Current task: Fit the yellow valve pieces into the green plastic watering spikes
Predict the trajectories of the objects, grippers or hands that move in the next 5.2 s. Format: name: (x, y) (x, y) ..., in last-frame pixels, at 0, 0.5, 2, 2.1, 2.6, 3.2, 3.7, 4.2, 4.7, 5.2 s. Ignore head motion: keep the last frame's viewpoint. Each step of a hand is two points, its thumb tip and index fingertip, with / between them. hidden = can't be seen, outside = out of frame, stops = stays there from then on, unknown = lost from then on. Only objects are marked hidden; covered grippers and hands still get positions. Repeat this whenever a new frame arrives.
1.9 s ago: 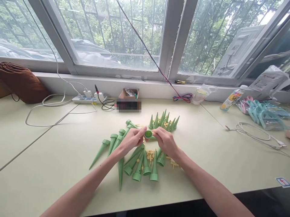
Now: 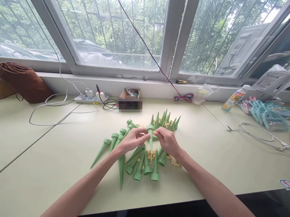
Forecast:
left hand: (152, 135)/(151, 139) (150, 136)/(150, 137) (150, 135)/(153, 124) (150, 135)/(153, 124) (153, 136)/(153, 126) (153, 135)/(153, 125) (151, 132)/(153, 125) (153, 133)/(156, 131) stops
right hand: (156, 132)/(156, 138) (155, 132)/(157, 139) (156, 130)/(158, 140) (156, 131)/(159, 139) (155, 133)/(158, 139) (155, 132)/(157, 140) (154, 132)/(157, 140) (153, 133)/(157, 143) stops

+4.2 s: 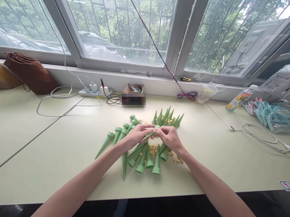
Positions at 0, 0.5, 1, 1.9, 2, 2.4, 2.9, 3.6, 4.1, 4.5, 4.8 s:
green watering spike: (152, 133) (152, 134) (152, 134) (152, 130) (152, 130) (151, 128) (145, 122) (145, 122) (144, 122) (143, 120) (140, 119)
small yellow valve connector: hidden hidden hidden (156, 126) (156, 126) (154, 125) (148, 117) (148, 118) (147, 117) (145, 116) (142, 114)
left hand: (155, 128)/(158, 127) (156, 130)/(158, 129) (156, 130)/(158, 129) (154, 127)/(156, 123) (154, 126)/(156, 123) (152, 126)/(156, 126) (147, 120)/(147, 114) (147, 119)/(146, 115) (148, 119)/(146, 115) (148, 118)/(144, 113) (145, 116)/(140, 113)
right hand: (155, 128)/(159, 138) (156, 129)/(158, 139) (156, 129)/(159, 139) (161, 124)/(161, 136) (161, 125)/(161, 136) (160, 125)/(160, 136) (158, 126)/(158, 130) (157, 130)/(155, 130) (158, 129)/(156, 129) (155, 130)/(153, 131) (149, 131)/(146, 135)

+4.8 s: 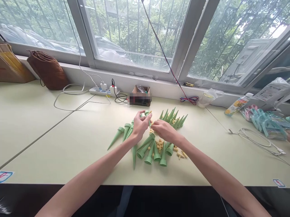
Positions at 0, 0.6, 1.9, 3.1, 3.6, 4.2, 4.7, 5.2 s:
green watering spike: (148, 116) (148, 117) (153, 119) (156, 121) stops
small yellow valve connector: (150, 112) (149, 112) (157, 119) (159, 122) stops
left hand: (153, 114)/(148, 111) (152, 114)/(146, 111) (157, 122)/(156, 114) (160, 125)/(158, 116) stops
right hand: (155, 129)/(152, 132) (154, 128)/(151, 131) (164, 125)/(161, 125) stops

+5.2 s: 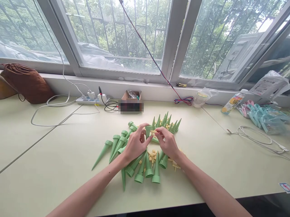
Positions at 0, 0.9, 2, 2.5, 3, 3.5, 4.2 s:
right hand: (156, 133)/(154, 133) (155, 133)/(154, 132) (156, 132)/(156, 138) (156, 133)/(155, 137) (154, 134)/(152, 132) (156, 133)/(156, 139) (156, 133)/(155, 133)

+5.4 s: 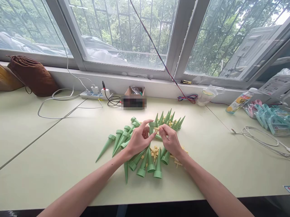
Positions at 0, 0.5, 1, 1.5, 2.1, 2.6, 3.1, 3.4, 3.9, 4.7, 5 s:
green watering spike: (152, 128) (151, 129) (152, 129) (153, 129) (155, 128) (154, 129) (151, 126) (151, 125) (148, 125) (146, 120) (150, 117)
left hand: (156, 133)/(155, 122) (157, 134)/(155, 123) (156, 135)/(156, 125) (155, 134)/(157, 124) (154, 132)/(156, 123) (155, 131)/(157, 128) (156, 129)/(156, 125) (156, 129)/(156, 124) (152, 125)/(152, 124) (149, 117)/(145, 121) (152, 115)/(147, 119)

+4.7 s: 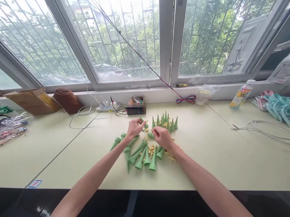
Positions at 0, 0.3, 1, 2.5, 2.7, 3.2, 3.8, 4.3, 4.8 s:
green watering spike: (151, 136) (151, 136) (151, 136) (145, 120) (142, 119) stops
right hand: (152, 131)/(152, 135) (152, 131)/(153, 135) (153, 131)/(154, 136) (159, 127)/(158, 130) (156, 129)/(155, 131) (156, 131)/(154, 132) (156, 134)/(154, 134) stops

